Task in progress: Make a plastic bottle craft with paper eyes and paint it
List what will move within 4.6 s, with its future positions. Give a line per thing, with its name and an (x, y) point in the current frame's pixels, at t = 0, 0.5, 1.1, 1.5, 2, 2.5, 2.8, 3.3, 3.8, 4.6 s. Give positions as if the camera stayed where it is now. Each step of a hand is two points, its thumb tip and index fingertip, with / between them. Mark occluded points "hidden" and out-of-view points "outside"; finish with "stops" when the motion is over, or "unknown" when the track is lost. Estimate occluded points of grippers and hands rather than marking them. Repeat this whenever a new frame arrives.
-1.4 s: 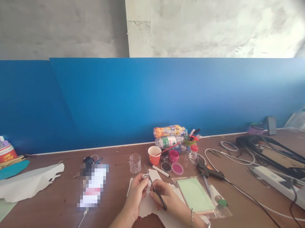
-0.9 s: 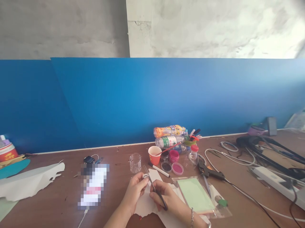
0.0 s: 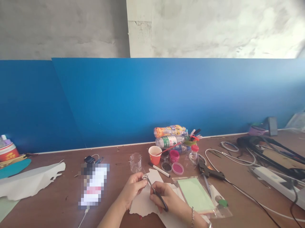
left hand: (149, 180)/(146, 183) (152, 176)/(149, 183) (151, 177)/(147, 184) (150, 178)/(147, 184) (149, 179)/(146, 184) (150, 174)/(149, 183) stops

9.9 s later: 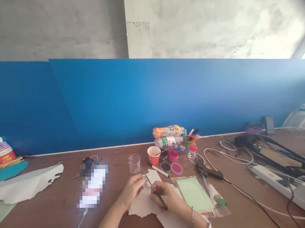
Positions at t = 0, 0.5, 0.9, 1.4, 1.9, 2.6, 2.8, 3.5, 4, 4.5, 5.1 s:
black-handled scissors: (155, 191) (159, 182) (158, 183) (157, 185) (158, 192) stops
small paper eye cutout: (145, 179) (144, 183) (143, 185) (143, 185) (143, 185) hidden hidden hidden hidden hidden hidden
clear ribbed plastic bottle section: (134, 163) (134, 163) (134, 163) (134, 163) (133, 165) (139, 166) (141, 168) (137, 166) (130, 161) (134, 161) (135, 161)
black hot glue gun: (203, 169) (203, 169) (203, 169) (203, 169) (203, 169) (203, 169) (203, 169) (203, 169) (203, 169) (207, 171) (228, 161)
left hand: (147, 178)/(143, 186) (143, 181)/(140, 189) (135, 170)/(131, 182) (135, 170)/(125, 158) (136, 169)/(129, 162) (144, 173)/(135, 165) (144, 172)/(139, 166) (140, 170)/(134, 164) (133, 164)/(126, 159) (135, 169)/(127, 159) (141, 193)/(142, 178)
right hand: (152, 197)/(153, 196) (164, 188)/(161, 181) (164, 191)/(161, 180) (164, 196)/(159, 179) (160, 185)/(158, 182) (164, 150)/(163, 150) (160, 144)/(160, 150) (158, 154)/(156, 155) (213, 175)/(206, 168) (218, 176)/(211, 170) (229, 168)/(228, 157)

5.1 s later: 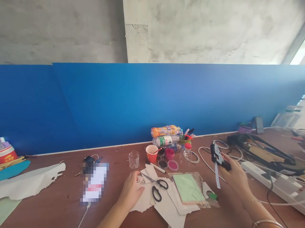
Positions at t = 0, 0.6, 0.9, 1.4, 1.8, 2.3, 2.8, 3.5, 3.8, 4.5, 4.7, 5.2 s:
black hot glue gun: (218, 156) (174, 178) (161, 179) (161, 184) (161, 184) (161, 184) (161, 184) (160, 188) (160, 188) (160, 188) (160, 188) (162, 187)
left hand: (140, 188)/(141, 175) (135, 179)/(141, 175) (135, 177)/(139, 173) (139, 181)/(141, 182) (139, 182)/(142, 181) (137, 181)/(140, 180) (138, 177)/(139, 180) (146, 176)/(146, 181) (146, 176)/(146, 182) (146, 176)/(146, 181) (146, 176)/(145, 182) (144, 177)/(144, 183)
right hand: (220, 164)/(219, 154) (179, 186)/(169, 176) (165, 185)/(160, 180) (164, 190)/(162, 187) unknown

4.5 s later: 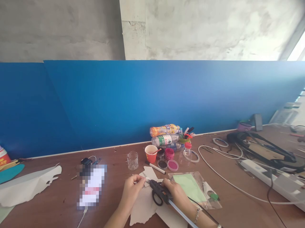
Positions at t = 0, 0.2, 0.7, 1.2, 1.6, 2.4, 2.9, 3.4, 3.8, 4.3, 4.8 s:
small paper eye cutout: (145, 181) (145, 180) (145, 180) (145, 179) (144, 178) (145, 182) (144, 181) (146, 181) (152, 173) (148, 172) (144, 170)
clear ribbed plastic bottle section: (132, 160) (132, 160) (132, 160) (132, 160) (132, 160) (132, 160) (132, 160) (132, 160) (133, 160) (133, 163) (137, 166)
black hot glue gun: (160, 189) (160, 189) (162, 188) (199, 172) (196, 170) stops
left hand: (145, 177)/(145, 183) (145, 178)/(145, 184) (144, 178)/(143, 185) (145, 177)/(144, 183) (145, 177)/(143, 182) (143, 181)/(142, 184) (143, 179)/(140, 185) (144, 180)/(142, 187) (134, 169)/(124, 159) (138, 166)/(132, 161) (137, 171)/(139, 162)
right hand: (163, 195)/(163, 191) (164, 194)/(163, 192) (170, 194)/(166, 186) (208, 179)/(201, 173) (207, 178)/(201, 169) (153, 181)/(150, 183) (149, 184)/(147, 186) (150, 182)/(149, 186) (156, 174)/(155, 178) (149, 171)/(152, 175) (146, 169)/(149, 173)

